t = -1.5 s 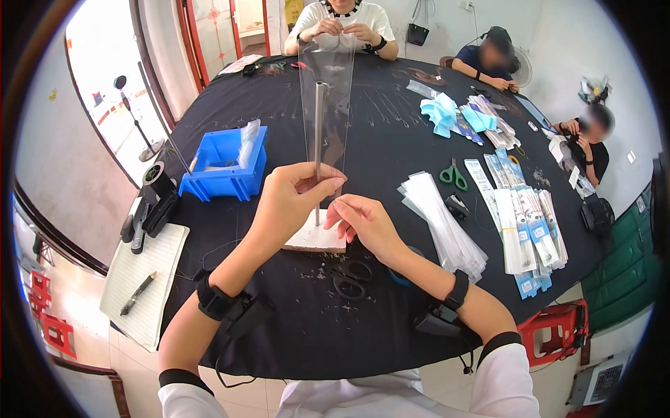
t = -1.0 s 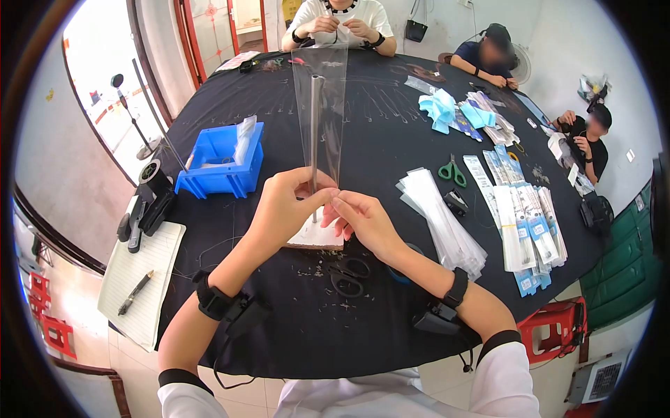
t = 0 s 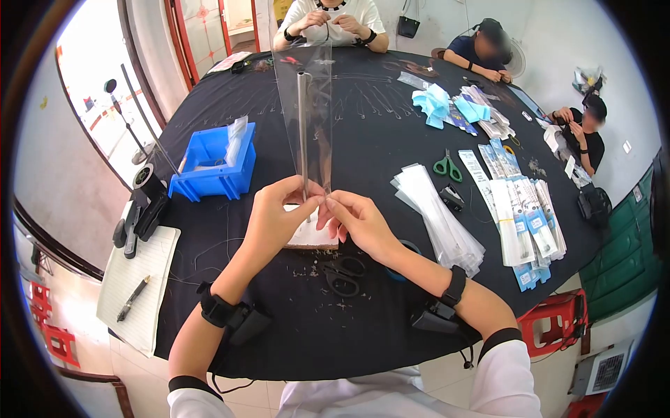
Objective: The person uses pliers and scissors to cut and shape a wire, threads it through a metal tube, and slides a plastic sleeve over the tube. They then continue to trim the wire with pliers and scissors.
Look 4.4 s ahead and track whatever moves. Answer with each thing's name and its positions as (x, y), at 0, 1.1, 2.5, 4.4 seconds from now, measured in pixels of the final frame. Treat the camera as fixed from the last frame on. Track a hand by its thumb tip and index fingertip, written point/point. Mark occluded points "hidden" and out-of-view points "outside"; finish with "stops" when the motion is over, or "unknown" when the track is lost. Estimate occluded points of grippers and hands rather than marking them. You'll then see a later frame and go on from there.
clear plastic sleeve: (308, 120) (302, 126) (308, 138) (449, 24)
left hand: (317, 199)/(318, 197) (319, 201)/(320, 199) (318, 206)/(318, 202) (380, 56)/(379, 48)
right hand: (330, 199)/(319, 215) (330, 204)/(322, 218) (311, 86)/(312, 81) unknown

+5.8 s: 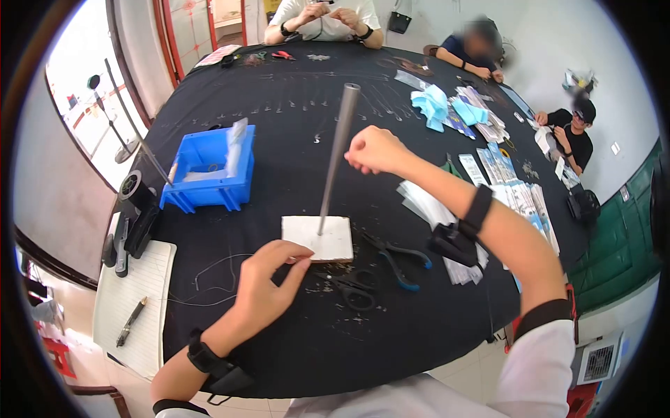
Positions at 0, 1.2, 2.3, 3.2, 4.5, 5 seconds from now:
thin wire with small metal fitting: hidden (376, 272) (343, 234) (372, 220) (346, 279) (350, 259)
left hand: (302, 262)/(307, 255) (363, 317)/(374, 334) (342, 247)/(362, 273) (345, 239)/(369, 258) (313, 287)/(356, 330) (286, 270)/(345, 314)
right hand: (348, 158)/(355, 165) (409, 242)/(412, 239) (346, 208)/(342, 222) (384, 190)/(379, 200) (377, 271)/(366, 270) (398, 255)/(389, 260)

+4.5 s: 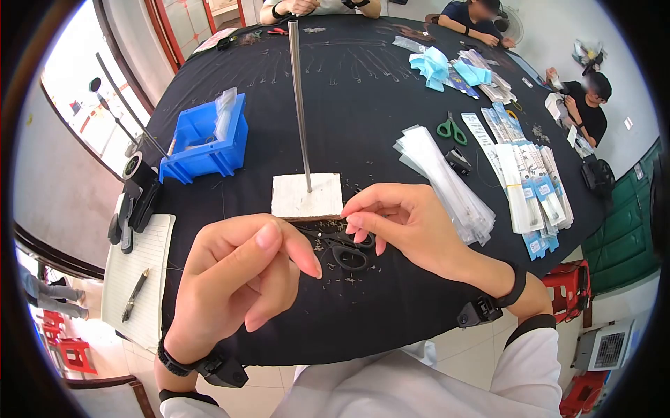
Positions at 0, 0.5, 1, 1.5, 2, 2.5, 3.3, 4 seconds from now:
thin wire with small metal fitting: (312, 219) (306, 191) (351, 183) (356, 190) (330, 222) (325, 221) (318, 220) (312, 247)
left hand: (258, 216)/(309, 271) (224, 192)/(282, 240) (316, 248)/(324, 236) (339, 227)/(367, 260) (240, 161)/(292, 162) (253, 146)/(312, 175) (206, 134)/(267, 101) (219, 96)/(276, 60)
right hand: (357, 218)/(346, 218) (374, 195)/(365, 203) (383, 163)/(375, 167) (383, 179)/(375, 178) (364, 227)/(367, 227) (363, 224)/(371, 224) (357, 255)/(359, 253) (349, 300)/(353, 296)

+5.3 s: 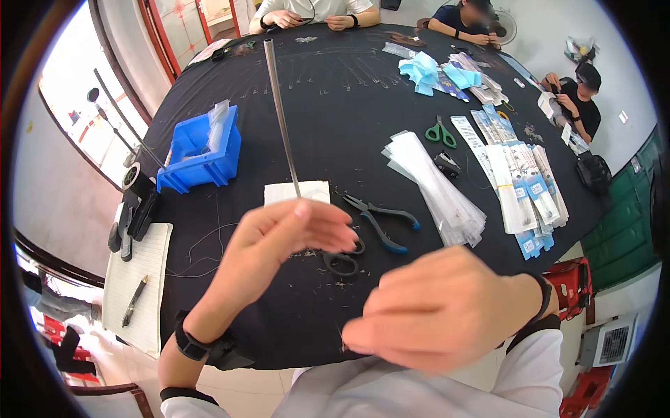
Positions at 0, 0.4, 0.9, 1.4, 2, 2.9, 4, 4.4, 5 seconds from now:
thin wire with small metal fitting: (335, 308) (349, 215) (330, 231) (314, 244) (314, 248) (342, 241) (319, 246) (319, 246) (331, 255)
left hand: (305, 201)/(340, 221) (327, 247)/(367, 296) (304, 180)/(373, 241) (312, 157)/(355, 167) (309, 159)/(351, 163) (334, 248)/(349, 271) (301, 219)/(324, 243) (298, 224)/(321, 248) (328, 260)/(340, 282)
right hand: (374, 334)/(371, 331) (376, 177)/(370, 178) (343, 232)/(335, 232) (324, 274)/(317, 279) (324, 276)/(318, 283) (377, 250)/(362, 242) (337, 278)/(338, 277) (348, 267)/(345, 264) (349, 259)/(342, 259)

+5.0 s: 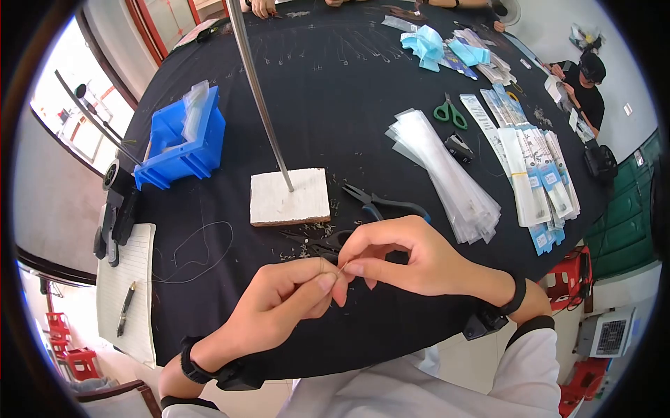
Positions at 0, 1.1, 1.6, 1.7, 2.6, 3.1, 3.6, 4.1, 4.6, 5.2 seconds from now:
thin wire with small metal fitting: (331, 269) (310, 246) (302, 228) (302, 223) (314, 228) (319, 234) (318, 235) (342, 262) stops
blue-handled pliers: (380, 204) (368, 201) (368, 205) (366, 206) (362, 227) (366, 227) (366, 223) (360, 231) (356, 236) (351, 240)
left hand: (327, 277)/(343, 301) (298, 253)/(318, 267) (291, 239)/(314, 254) (293, 232)/(317, 247) (308, 234)/(326, 246) (313, 240)/(329, 253) (313, 243)/(328, 256) (336, 267)/(348, 282) (336, 263)/(343, 262) (338, 263)/(345, 259)
right hand: (353, 272)/(344, 271) (380, 229)/(388, 211) (376, 221)/(363, 228) (376, 227)/(361, 233) (371, 243)/(380, 228) (372, 244)/(385, 233) (370, 240)/(381, 233) (364, 271)/(361, 261) (367, 259)/(373, 251) (365, 256)/(370, 242)

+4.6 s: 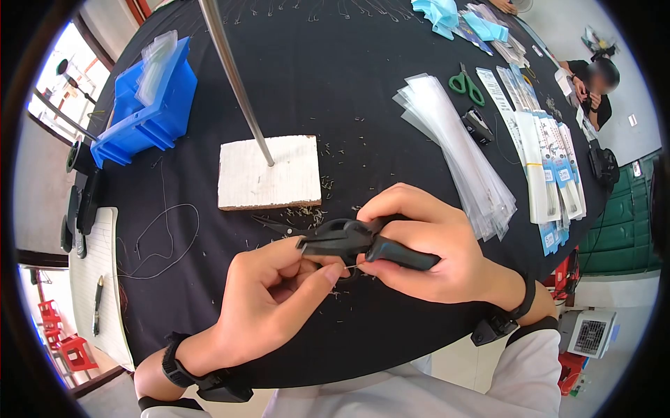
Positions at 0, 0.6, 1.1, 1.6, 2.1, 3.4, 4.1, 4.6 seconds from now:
thin wire with small metal fitting: (343, 268) (339, 263) (321, 246) (302, 225) (308, 237) (298, 237) (294, 233) (294, 233)
blue-handled pliers: (361, 242) (354, 247) (351, 252) (358, 253) (357, 259) (357, 250) stops
left hand: (330, 272)/(339, 269) (333, 270)/(341, 264) (330, 268)/(335, 269) (276, 242)/(286, 242) (293, 253)/(295, 259) (289, 243)/(303, 248) (289, 242)/(294, 246) (288, 243)/(295, 245)
right hand: (372, 267)/(380, 258) (368, 261)/(378, 247) (369, 260)/(376, 248) (371, 281)/(346, 265) (361, 289)/(367, 276) (369, 274)/(373, 280) (360, 283)/(358, 264) (364, 278)/(365, 283)

